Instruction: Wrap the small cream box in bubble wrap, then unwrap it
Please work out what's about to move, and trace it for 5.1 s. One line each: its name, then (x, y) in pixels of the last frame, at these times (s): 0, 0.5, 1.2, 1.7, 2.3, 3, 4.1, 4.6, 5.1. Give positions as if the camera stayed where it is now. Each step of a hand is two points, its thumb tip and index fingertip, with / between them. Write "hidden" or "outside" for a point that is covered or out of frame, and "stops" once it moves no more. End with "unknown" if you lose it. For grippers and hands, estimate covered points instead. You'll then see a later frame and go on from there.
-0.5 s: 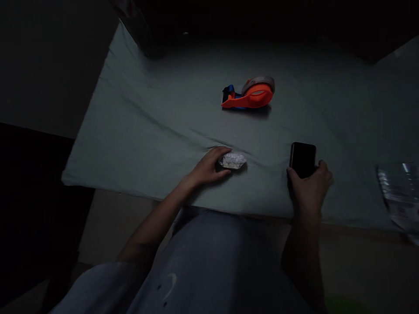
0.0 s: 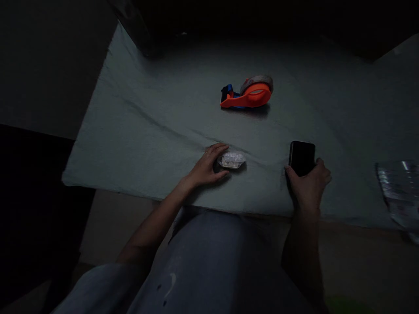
left hand: (229, 173)/(230, 148) (217, 175)/(218, 152) (206, 176)/(212, 154) (205, 177)/(212, 154) (205, 176)/(212, 153) (209, 175)/(214, 155) (227, 165)/(225, 151) (227, 172)/(230, 153) (225, 166)/(226, 157)
right hand: (286, 168)/(319, 158) (306, 182)/(302, 177) (304, 179)/(301, 168) (308, 187)/(301, 179) (303, 180)/(301, 167) (273, 187)/(268, 181) (235, 167)/(233, 156) (248, 153)/(244, 156) (233, 164)/(233, 157)

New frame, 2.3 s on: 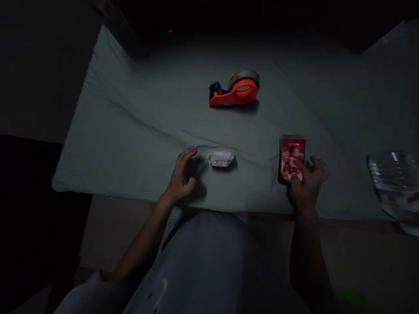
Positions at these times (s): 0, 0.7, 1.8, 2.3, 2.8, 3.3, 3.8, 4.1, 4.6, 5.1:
small cream box: (221, 160) (221, 160) (217, 158) (222, 166) (218, 165) (219, 169) stops
bubble wrap sheet: (221, 158) (221, 158) (217, 157) (221, 163) (220, 154) (217, 159) (219, 156) (220, 154) (217, 162) (216, 168)
left hand: (194, 176)/(199, 152) (198, 175)/(201, 154) (216, 164)/(214, 149) (216, 171)/(218, 151) (215, 164)/(214, 155) (193, 175)/(195, 168) (207, 162)/(209, 154) (200, 160)/(198, 148) (196, 193)/(206, 189) (216, 198)/(222, 195)
right hand: (294, 175)/(291, 163) (263, 184)/(257, 178) (224, 165)/(221, 154) (235, 151)/(232, 154) (222, 162)/(222, 155) (244, 179)/(243, 169) (238, 163)/(234, 153) (240, 166)/(241, 158) (242, 202)/(238, 199) (237, 193)/(236, 195)

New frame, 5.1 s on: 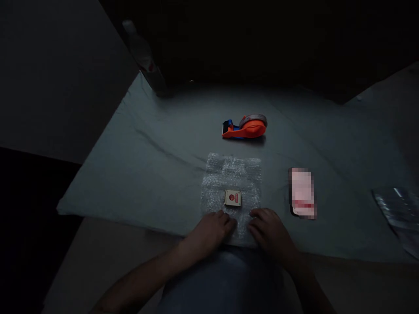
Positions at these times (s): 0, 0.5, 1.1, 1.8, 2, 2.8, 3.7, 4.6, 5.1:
small cream box: (233, 198) (252, 196) (273, 199) (233, 195) stops
bubble wrap sheet: (231, 196) (228, 193) (229, 192) (229, 192) (229, 192) (234, 181) (234, 179) (242, 180) (243, 181)
left hand: (229, 229)/(236, 226) (232, 235)/(246, 226) (231, 234)/(244, 225) (237, 238)/(247, 222) (232, 243)/(248, 223) (229, 191)/(228, 191) (211, 191)/(208, 193) (227, 187)/(233, 174) (231, 195)/(236, 192)
right hand: (250, 224)/(250, 226) (252, 202)/(253, 198) (273, 206)/(276, 202) (237, 203)/(232, 199) (237, 203)/(231, 198) (253, 196)/(254, 188) (232, 209)/(228, 193) (239, 211)/(237, 194) (253, 206)/(254, 193)

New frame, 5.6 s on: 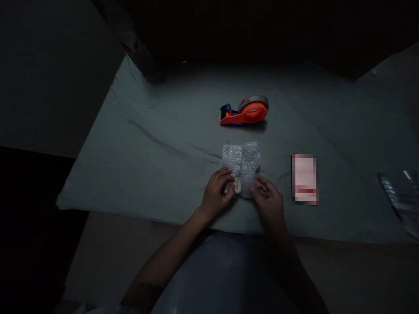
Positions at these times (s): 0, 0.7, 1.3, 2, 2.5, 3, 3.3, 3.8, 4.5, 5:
small cream box: (235, 186) hidden hidden hidden (230, 187) (230, 183) (230, 176) (229, 175) (231, 173) (227, 177)
bubble wrap sheet: (241, 170) (231, 169) (230, 167) (230, 171) (229, 172) (230, 171) (229, 168) (228, 169) (229, 169) (225, 176)
left hand: (231, 185)/(235, 181) (229, 181)/(229, 179) (228, 174)/(232, 167) (224, 169)/(230, 168) (229, 161)/(219, 155) (226, 157)/(224, 156) (229, 156)/(229, 157) (228, 156)/(228, 157) (233, 174)/(231, 158) (233, 184)/(232, 167)
right hand: (249, 187)/(253, 177) (237, 200)/(231, 183) (241, 197)/(228, 189) (237, 199)/(233, 187) (241, 195)/(229, 187) (240, 191)/(229, 183) (236, 171)/(229, 168) (231, 180)/(228, 170) (239, 158)/(240, 149) (238, 176)/(234, 179)

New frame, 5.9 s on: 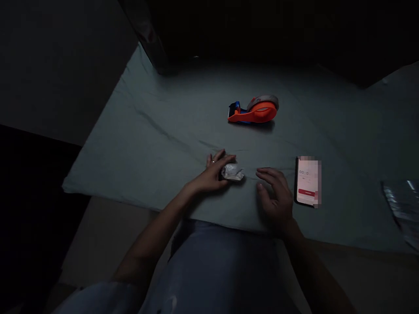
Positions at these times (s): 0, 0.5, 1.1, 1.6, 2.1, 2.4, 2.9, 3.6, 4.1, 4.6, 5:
small cream box: (233, 174) (235, 181) (231, 195) (241, 187) (236, 169) (238, 179) (235, 184) stops
bubble wrap sheet: (233, 173) (231, 178) (229, 192) (240, 184) (237, 161) (235, 163) (237, 177) (239, 176) (239, 171) (236, 182) (234, 179)
left hand: (228, 182)/(236, 157) (233, 179)/(233, 168) (235, 186)/(231, 187) (236, 197)/(237, 175) (235, 181)/(229, 156) (238, 173)/(234, 175) (210, 189)/(219, 172) (221, 170)/(217, 159) (214, 185)/(216, 199) (229, 218)/(238, 212) (241, 226)/(253, 217)
right hand: (261, 185)/(256, 175) (245, 185)/(239, 174) (240, 190)/(238, 190) (256, 176)/(257, 163) (243, 169)/(256, 151) (244, 172)/(246, 174) (259, 192)/(260, 180) (258, 176)/(255, 165) (258, 196)/(258, 200) (257, 215)/(255, 215) (239, 191)/(236, 187)

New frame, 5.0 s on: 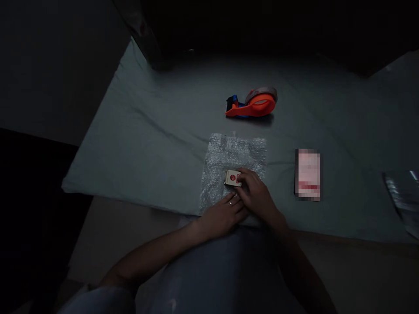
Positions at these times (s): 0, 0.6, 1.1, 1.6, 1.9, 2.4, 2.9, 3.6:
small cream box: (233, 178) (277, 178) (237, 175) stops
bubble wrap sheet: (233, 175) (233, 175) (233, 175) (234, 173) (236, 165) (236, 158) stops
left hand: (241, 221)/(253, 211) (239, 215)/(249, 206) (244, 217)/(254, 207) (226, 208)/(237, 198) (227, 186)/(229, 185) (227, 170)/(228, 172) (226, 170)/(219, 173) (216, 172)/(211, 177)
right hand: (238, 186)/(235, 182) (276, 187)/(281, 184) (242, 183)/(240, 180) (243, 214)/(246, 195) (249, 204)/(252, 186) (250, 170)/(249, 172) (233, 187)/(229, 174) (233, 188)/(227, 174)

